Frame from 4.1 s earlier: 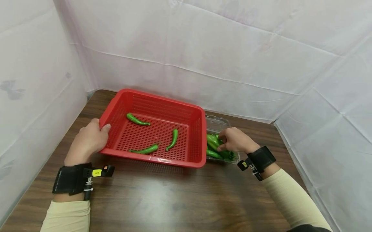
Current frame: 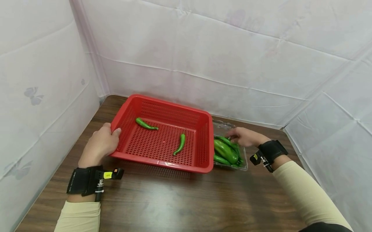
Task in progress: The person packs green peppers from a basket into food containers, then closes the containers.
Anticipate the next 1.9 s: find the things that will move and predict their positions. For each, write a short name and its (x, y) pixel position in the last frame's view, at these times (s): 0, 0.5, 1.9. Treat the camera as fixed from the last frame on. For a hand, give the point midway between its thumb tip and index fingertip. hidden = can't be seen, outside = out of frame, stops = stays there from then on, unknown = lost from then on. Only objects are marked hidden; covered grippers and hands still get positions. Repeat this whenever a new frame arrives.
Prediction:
right hand: (223, 141) (219, 141) (199, 118)

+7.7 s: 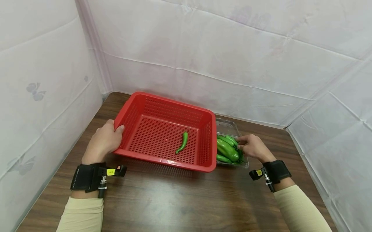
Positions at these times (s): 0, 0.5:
right hand: (233, 144) (214, 123)

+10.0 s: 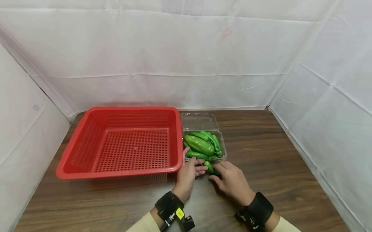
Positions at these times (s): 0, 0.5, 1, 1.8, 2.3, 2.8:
green chili pepper: (211, 169) (223, 147) (220, 144) stops
left hand: (187, 153) (187, 153) (189, 154) (193, 160) (195, 161) unknown
right hand: (208, 173) (219, 148) (216, 141) (217, 129) (212, 120) (215, 116)

